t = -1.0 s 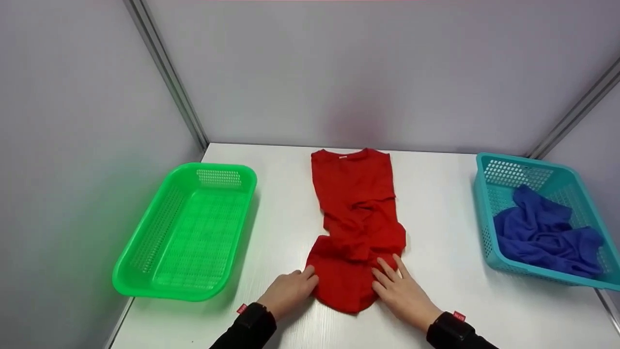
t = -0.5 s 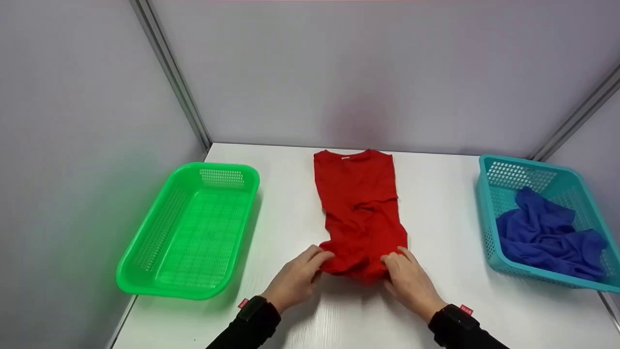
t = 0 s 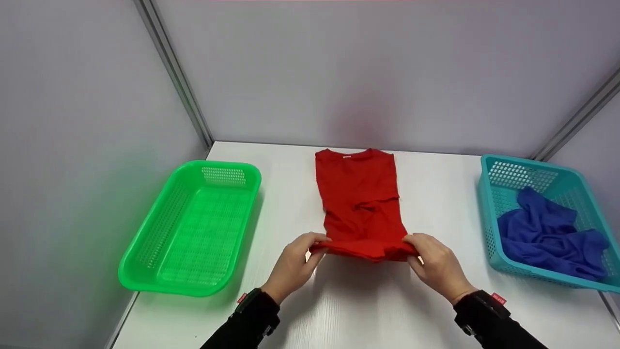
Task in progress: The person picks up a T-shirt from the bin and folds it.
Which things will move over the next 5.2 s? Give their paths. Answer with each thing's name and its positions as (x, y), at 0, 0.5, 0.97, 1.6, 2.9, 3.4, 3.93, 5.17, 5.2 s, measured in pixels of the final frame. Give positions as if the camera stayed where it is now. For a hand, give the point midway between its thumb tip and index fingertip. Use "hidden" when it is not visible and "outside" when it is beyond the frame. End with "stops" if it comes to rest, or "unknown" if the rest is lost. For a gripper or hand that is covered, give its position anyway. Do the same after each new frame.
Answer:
red T-shirt: (360, 208) (360, 212) (359, 209) (359, 210) (359, 226) (359, 222) (357, 222) stops
left hand: (326, 249) (322, 244) (326, 244) (323, 246) (330, 224) (322, 195) (319, 266) stops
right hand: (404, 248) (403, 252) (399, 245) (405, 251) (397, 230) (394, 201) (396, 272) stops

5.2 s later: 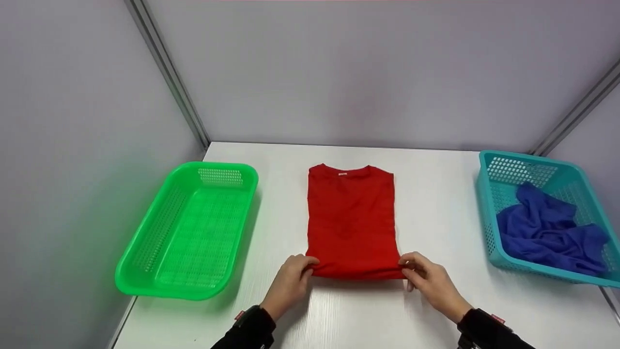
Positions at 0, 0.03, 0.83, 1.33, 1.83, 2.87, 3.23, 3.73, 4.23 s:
red T-shirt: (352, 224) (352, 224) (351, 227) (358, 255) (352, 249) stops
left hand: (314, 268) (314, 268) (314, 251) (316, 235) (316, 208) (307, 276) (304, 286) (298, 280) (293, 273)
right hand: (397, 269) (397, 267) (406, 249) (402, 230) (394, 207) (395, 269) (397, 282) (400, 288) (408, 279)

